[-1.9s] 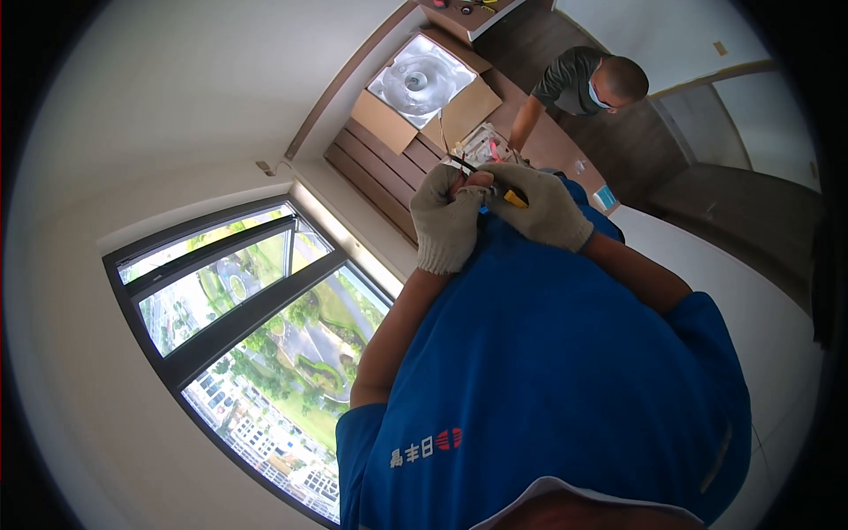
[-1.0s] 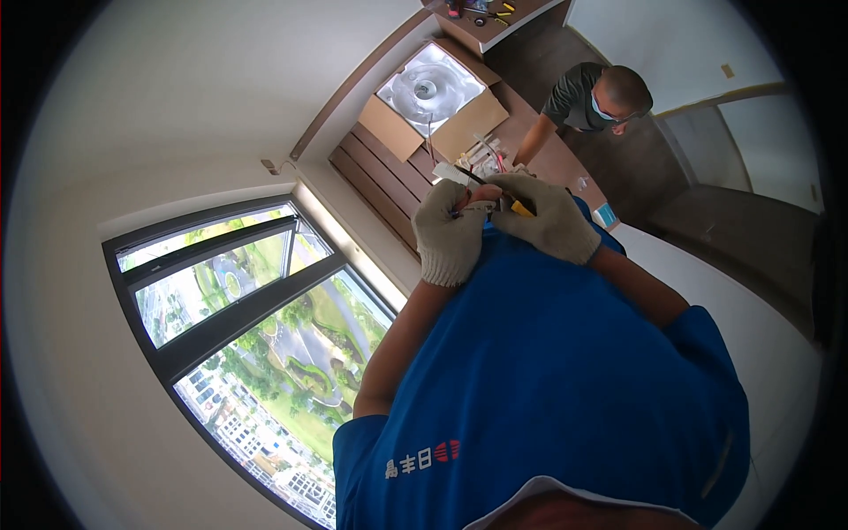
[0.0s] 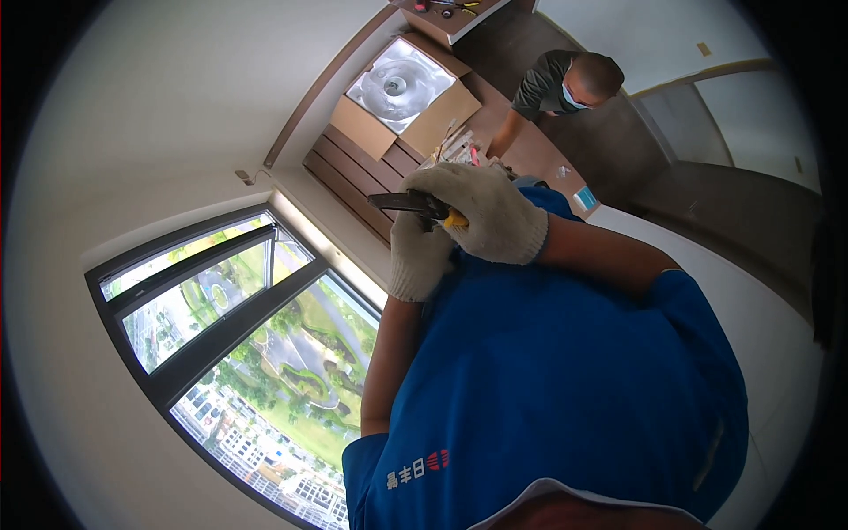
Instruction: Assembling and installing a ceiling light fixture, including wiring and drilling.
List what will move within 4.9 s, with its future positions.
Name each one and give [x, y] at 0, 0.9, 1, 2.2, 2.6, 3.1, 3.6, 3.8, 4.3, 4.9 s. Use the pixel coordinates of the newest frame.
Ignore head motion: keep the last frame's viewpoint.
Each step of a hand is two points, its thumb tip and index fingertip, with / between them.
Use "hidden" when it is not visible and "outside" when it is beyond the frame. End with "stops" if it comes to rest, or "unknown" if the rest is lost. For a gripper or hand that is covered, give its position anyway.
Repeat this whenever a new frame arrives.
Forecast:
yellow-handled wire stripper: [435, 208] [577, 177] [574, 184] [472, 233] [471, 231] [470, 228] [470, 231] [467, 232] [461, 225] [459, 224]
white driver box with wire leads: [425, 206] [429, 251] [430, 252] [386, 253] [387, 250] [391, 246] [398, 241] stops
black electrical tape roll: hidden [410, 312] [413, 312] [441, 296] stops
left hand: [454, 220]/[445, 202] [387, 268]/[406, 265] [392, 265]/[410, 263] [437, 253]/[454, 236] [432, 251]/[450, 236] [430, 248]/[443, 227] [432, 251]/[446, 231] [429, 249]/[444, 232] [431, 251]/[447, 246] [429, 251]/[442, 237]
right hand: [437, 217]/[411, 181] [558, 187]/[552, 157] [555, 195]/[551, 164] [484, 235]/[462, 207] [483, 235]/[463, 204] [482, 231]/[457, 200] [484, 232]/[459, 201] [482, 227]/[458, 200] [474, 221]/[454, 195] [465, 222]/[448, 193]

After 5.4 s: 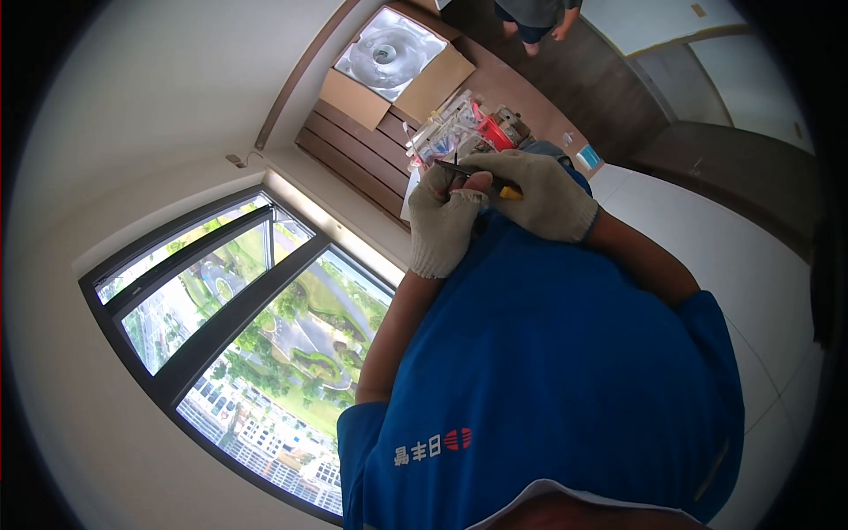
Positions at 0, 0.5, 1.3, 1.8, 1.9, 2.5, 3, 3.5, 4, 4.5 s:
yellow-handled wire stripper: [488, 182] [539, 117] [570, 112] [460, 113] [456, 116] [446, 121] [444, 119] [482, 95] [692, 19] hidden
white driver box with wire leads: [413, 189] [445, 154] [402, 186] [457, 182] [458, 173] [475, 95] [497, 119] [542, 84] hidden hidden
black electrical tape roll: hidden hidden [374, 253] [398, 258] [408, 244] [441, 130] [469, 189] [456, 124] hidden hidden
left hand: [483, 175]/[477, 188] [474, 188]/[460, 204] [338, 204]/[359, 186] [365, 209]/[378, 211] [382, 196]/[393, 203] [410, 89]/[419, 91] [405, 125]/[435, 124] [417, 34]/[436, 40] unknown
right hand: [488, 194]/[467, 155] [531, 145]/[526, 128] [554, 113]/[553, 122] [474, 120]/[474, 118] [468, 123]/[469, 124] [458, 129]/[461, 130] [457, 131]/[457, 132] [486, 100]/[483, 106] [683, 15]/[673, 3] unknown

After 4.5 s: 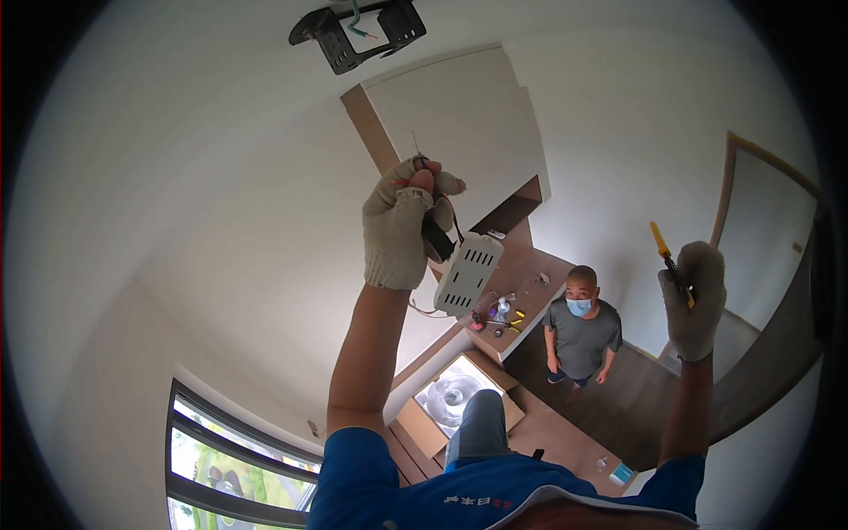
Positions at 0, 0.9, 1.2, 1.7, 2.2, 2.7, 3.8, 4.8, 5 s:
yellow-handled wire stripper: [674, 272] [615, 101] [616, 87] [604, 32] [558, 13] [565, 79] [503, 40] [492, 53] [492, 57]
white driver box with wire leads: [468, 274] [502, 161] [542, 182] [536, 146] [528, 160] [513, 170] [508, 175] [533, 223] [511, 223]
black electrical tape roll: [437, 240] hidden hidden [502, 76] [499, 84] [486, 92] [480, 90] [445, 101] [440, 109]
left hand: [424, 175]/[436, 165] [492, 44]/outside [488, 34]/[450, 13] outside [461, 7]/[468, 9] [457, 7]/[465, 11] outside/[474, 15] outside/[473, 1] [412, 1]/[472, 7]
right hand: [670, 269]/[687, 254] [603, 112]/[590, 86] [598, 97]/[590, 71] [602, 44]/[610, 22] [568, 51]/[584, 30] [533, 74]/[553, 118] [497, 63]/[508, 16] [474, 67]/[474, 39] [482, 85]/[464, 55]

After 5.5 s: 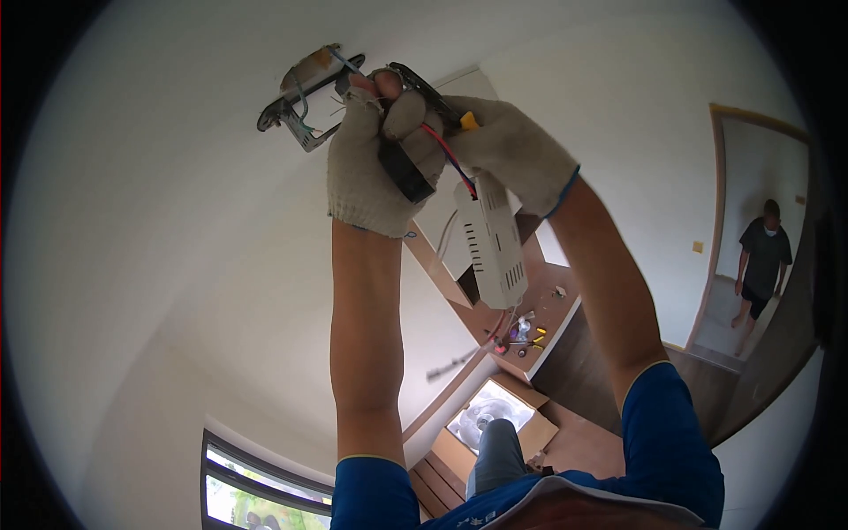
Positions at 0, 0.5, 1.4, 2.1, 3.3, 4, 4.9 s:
yellow-handled wire stripper: [444, 106] [456, 93] [452, 116] [470, 113] [504, 144] [388, 77] [392, 90]
white driver box with wire leads: [490, 240] [499, 245] [437, 238] [477, 264] [348, 253] [402, 232] [417, 233]
black electrical tape roll: [405, 171] [423, 157] [421, 165] [434, 155] hidden [346, 162] [353, 163]
blue electrical wire: [351, 66] [350, 69] [349, 67] [359, 57] [366, 80] hidden hidden
left hand: [347, 80]/[388, 86] [354, 82]/[385, 93] [348, 80]/[377, 84] [383, 69]/[393, 73] [305, 132]/[293, 88] [309, 89]/[314, 69] [338, 100]/[345, 72]
right hand: [451, 145]/[428, 119] [465, 118]/[452, 98] [462, 142]/[452, 87] [483, 145]/[466, 115] [511, 158]/[471, 94] [417, 98]/[364, 41] [404, 113]/[391, 63]

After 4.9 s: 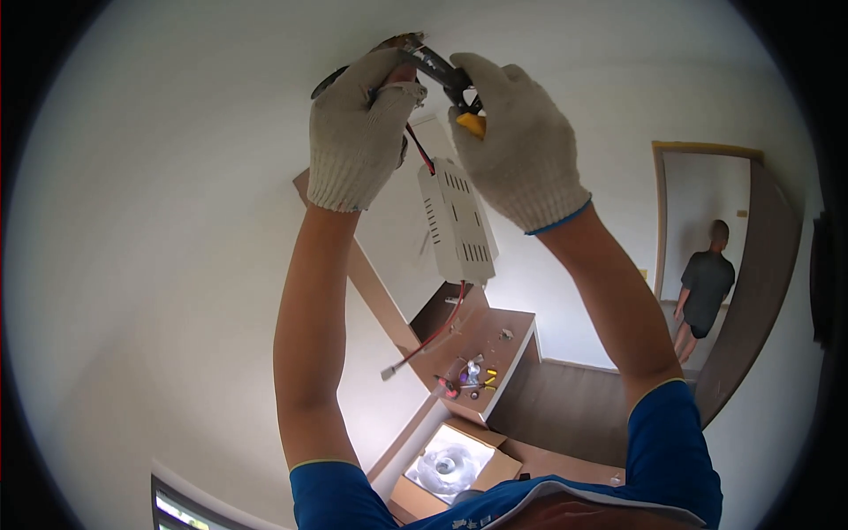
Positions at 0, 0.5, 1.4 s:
yellow-handled wire stripper: [457, 90] [428, 101] [432, 87]
white driver box with wire leads: [456, 223] [408, 242] [422, 237]
left hand: [409, 87]/[410, 69] [399, 103]/[401, 85] [406, 90]/[410, 56]
right hand: [461, 113]/[464, 68] [428, 135]/[435, 80] [429, 120]/[441, 65]

